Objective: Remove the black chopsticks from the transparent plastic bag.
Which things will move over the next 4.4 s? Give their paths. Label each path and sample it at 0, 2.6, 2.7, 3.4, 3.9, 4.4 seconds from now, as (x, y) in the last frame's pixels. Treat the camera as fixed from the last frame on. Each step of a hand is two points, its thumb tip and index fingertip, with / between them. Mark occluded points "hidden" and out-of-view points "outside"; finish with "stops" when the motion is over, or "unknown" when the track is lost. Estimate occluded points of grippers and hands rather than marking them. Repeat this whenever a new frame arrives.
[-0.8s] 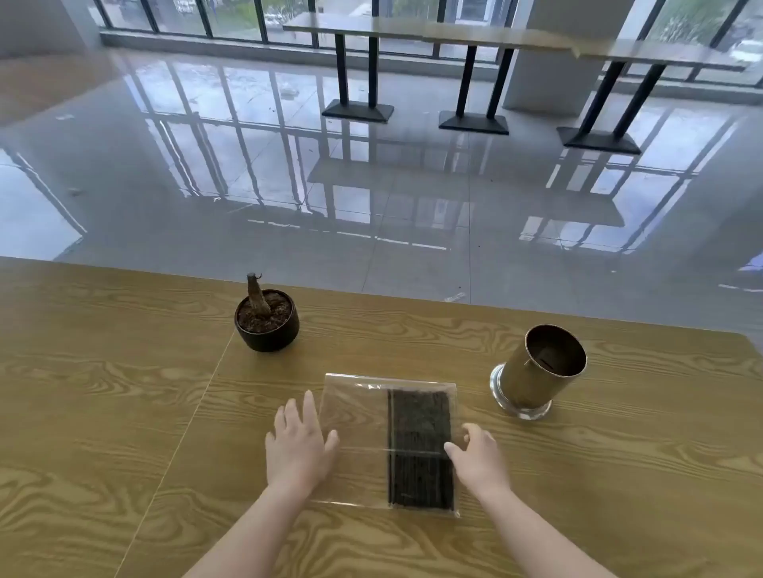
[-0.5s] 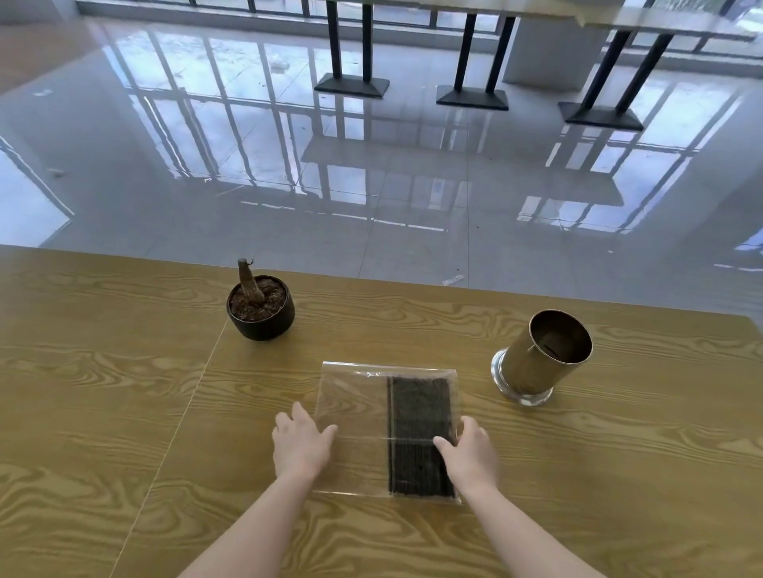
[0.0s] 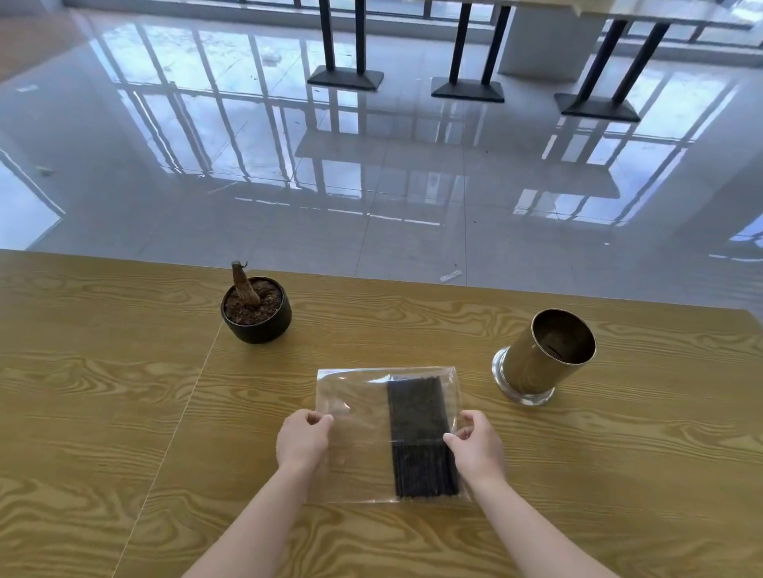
transparent plastic bag: (386, 435) hidden (295, 363) (314, 385) stops
bundle of black chopsticks: (422, 436) hidden (386, 378) (390, 390) (387, 390) (384, 391)
right hand: (447, 434)/(459, 415) (424, 402)/(404, 370) (422, 404)/(410, 369) (421, 424)/(414, 390) (428, 418)/(417, 388) (448, 371)/(448, 378)

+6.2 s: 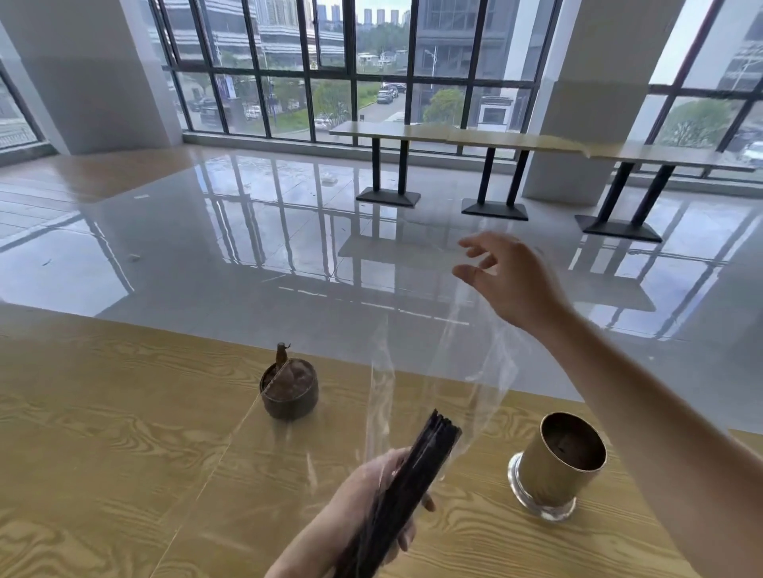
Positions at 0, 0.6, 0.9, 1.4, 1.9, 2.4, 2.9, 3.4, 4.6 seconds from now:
transparent plastic bag: (405, 411) (426, 378) (417, 371) (450, 362) (465, 334) (430, 326) (423, 300) (485, 360) (745, 405)
bundle of black chopsticks: (403, 495) (407, 490) (403, 483) (413, 474) (429, 465) (424, 410) (433, 398) (475, 437) outside
left hand: (421, 470)/(432, 463) (405, 459)/(421, 448) (394, 443)/(433, 489) (430, 462)/(441, 459) (445, 458)/(445, 440) (443, 400)/(428, 381) (454, 393)/(431, 364) (462, 398)/(457, 369) (727, 467)/(731, 470)
right hand: (455, 267)/(460, 246) (454, 324)/(450, 315) (469, 298)/(462, 278) (521, 269)/(504, 262) (521, 211)/(506, 203) (558, 530)/(539, 405) (494, 485)/(562, 354) (642, 377)/(630, 375) outside

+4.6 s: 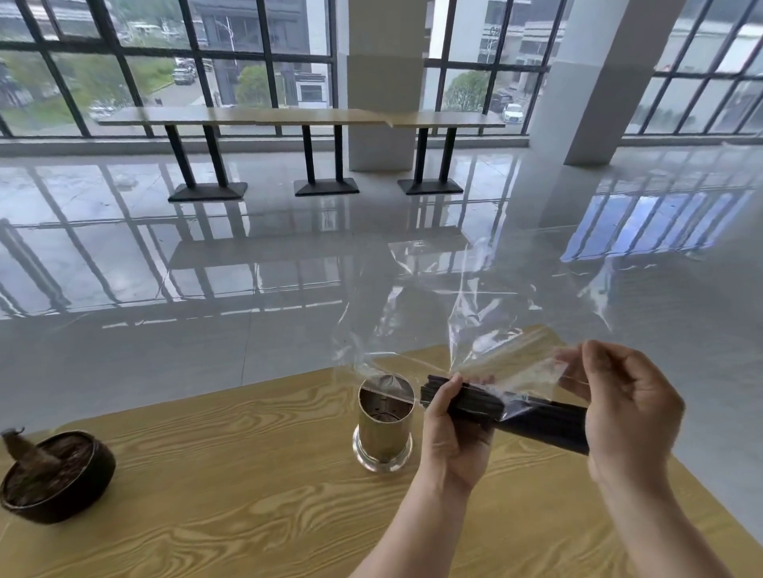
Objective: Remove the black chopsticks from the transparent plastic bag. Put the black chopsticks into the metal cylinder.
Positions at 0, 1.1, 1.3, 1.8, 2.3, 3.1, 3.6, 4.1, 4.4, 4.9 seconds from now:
transparent plastic bag: (471, 328) (426, 304) (421, 308) (422, 305) (422, 313) (412, 300) (424, 285) (448, 287) (453, 292) (457, 294)
bundle of black chopsticks: (513, 414) (452, 381) (446, 380) (451, 379) (416, 383) (381, 396) (385, 392) (387, 398) stops
left hand: (475, 380)/(476, 382) (446, 363)/(473, 371) (433, 359)/(455, 365) (439, 354)/(465, 356) (406, 357)/(442, 356) (379, 363)/(425, 364) (367, 383)/(428, 386) (373, 400)/(428, 391) (368, 429)/(421, 426) (383, 404)/(376, 401)
right hand: (594, 342)/(582, 344) (475, 280)/(471, 289) (457, 280)/(459, 281) (495, 322)/(499, 324) (450, 287)/(450, 293) (439, 250)/(439, 259) (468, 219)/(465, 228) (486, 207)/(480, 218) (499, 210)/(493, 218) (517, 199)/(510, 207)

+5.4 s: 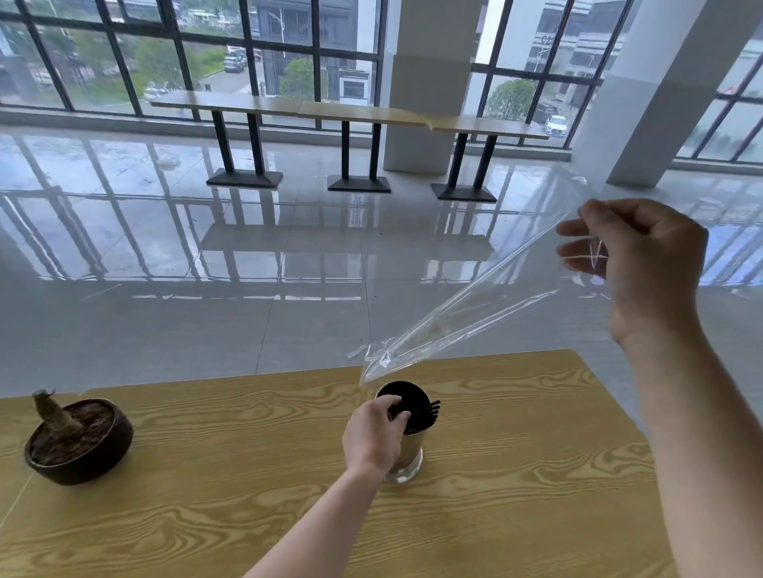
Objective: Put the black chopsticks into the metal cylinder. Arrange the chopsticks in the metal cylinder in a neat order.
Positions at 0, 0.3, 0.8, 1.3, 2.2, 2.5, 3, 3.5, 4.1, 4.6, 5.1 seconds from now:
transparent plastic bag: (495, 292) (463, 303) (381, 318) (365, 302) (199, 475) (208, 515) (217, 540) (212, 536) (201, 519) stops
left hand: (407, 410)/(402, 397) (386, 424)/(389, 389) (300, 350)/(309, 344) (276, 351)/(286, 341) (100, 567)/(107, 559) outside outside outside/(180, 560) (381, 458)/(357, 403) (411, 446)/(392, 401) (404, 431)/(390, 403)
right hand: (591, 201)/(580, 211) (567, 214)/(555, 224) (485, 245)/(475, 249) (465, 226)/(453, 232) (306, 450)/(309, 428) (312, 486)/(317, 451) (318, 530)/(312, 526) (301, 539)/(305, 524) (397, 457)/(423, 414) (396, 452)/(417, 415) (407, 434)/(415, 403)

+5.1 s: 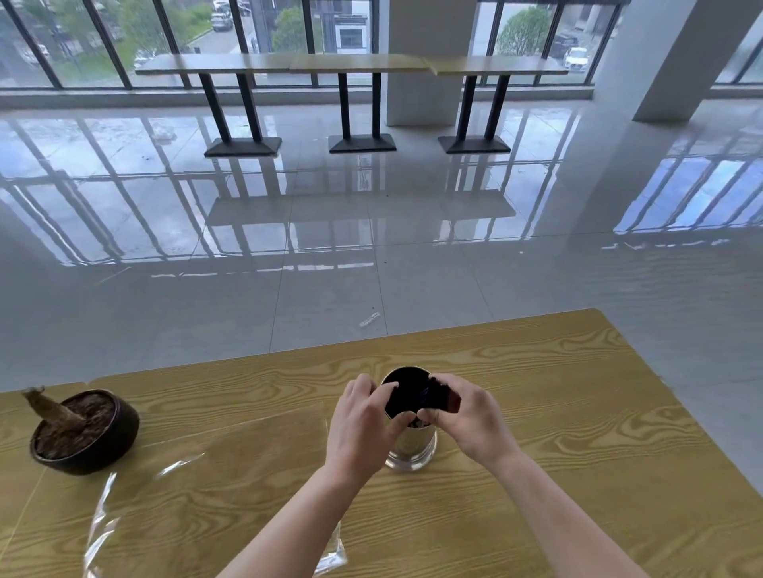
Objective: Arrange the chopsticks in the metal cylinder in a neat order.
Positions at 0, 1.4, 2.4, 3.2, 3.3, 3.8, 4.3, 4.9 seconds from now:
bundle of black chopsticks: (414, 393) (409, 381) (404, 379) (403, 377) (415, 389) stops
small bunch of black chopsticks: hidden hidden hidden hidden (404, 363) (425, 329) (426, 304) (382, 340)
left hand: (412, 412)/(396, 382) (389, 382)/(389, 370) (431, 425)/(395, 367) (430, 425)/(396, 371) (431, 426)/(398, 372) (393, 390)/(363, 360) (431, 323)/(445, 356) (381, 321)/(394, 333)
right hand: (416, 415)/(424, 381) (420, 369)/(424, 342) (403, 350)/(400, 333) (395, 351)/(393, 356) (398, 344)/(397, 349) (442, 289)/(439, 284) (492, 284)/(489, 277) (452, 370)/(447, 364)

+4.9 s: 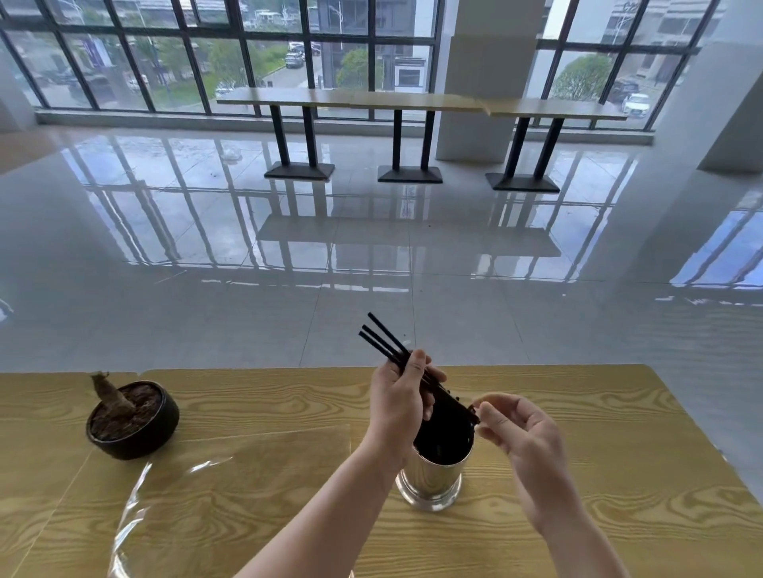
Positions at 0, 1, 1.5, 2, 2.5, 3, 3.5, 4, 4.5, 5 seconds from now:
small bunch of black chopsticks: (417, 369) (478, 362) (457, 402) hidden hidden hidden hidden hidden hidden hidden
small bunch of black chopsticks: hidden hidden hidden hidden hidden (432, 398) (444, 375) (466, 375) (469, 342) (433, 357)
left hand: (418, 351)/(430, 364) (436, 366)/(434, 358) (429, 453)/(415, 433) (424, 420)/(418, 422) (426, 423)/(421, 426) (438, 428)/(408, 393) (427, 427)/(408, 394) (417, 421)/(407, 396) (457, 390)/(458, 389) (431, 347)/(447, 356)
right hand: (486, 410)/(481, 403) (484, 326)/(488, 323) (450, 398)/(454, 399) (450, 401)/(446, 392) (433, 379)/(420, 362) (429, 383)/(425, 385) (446, 347)/(444, 344) (493, 331)/(488, 325) (530, 337)/(534, 331) (480, 417)/(483, 403)

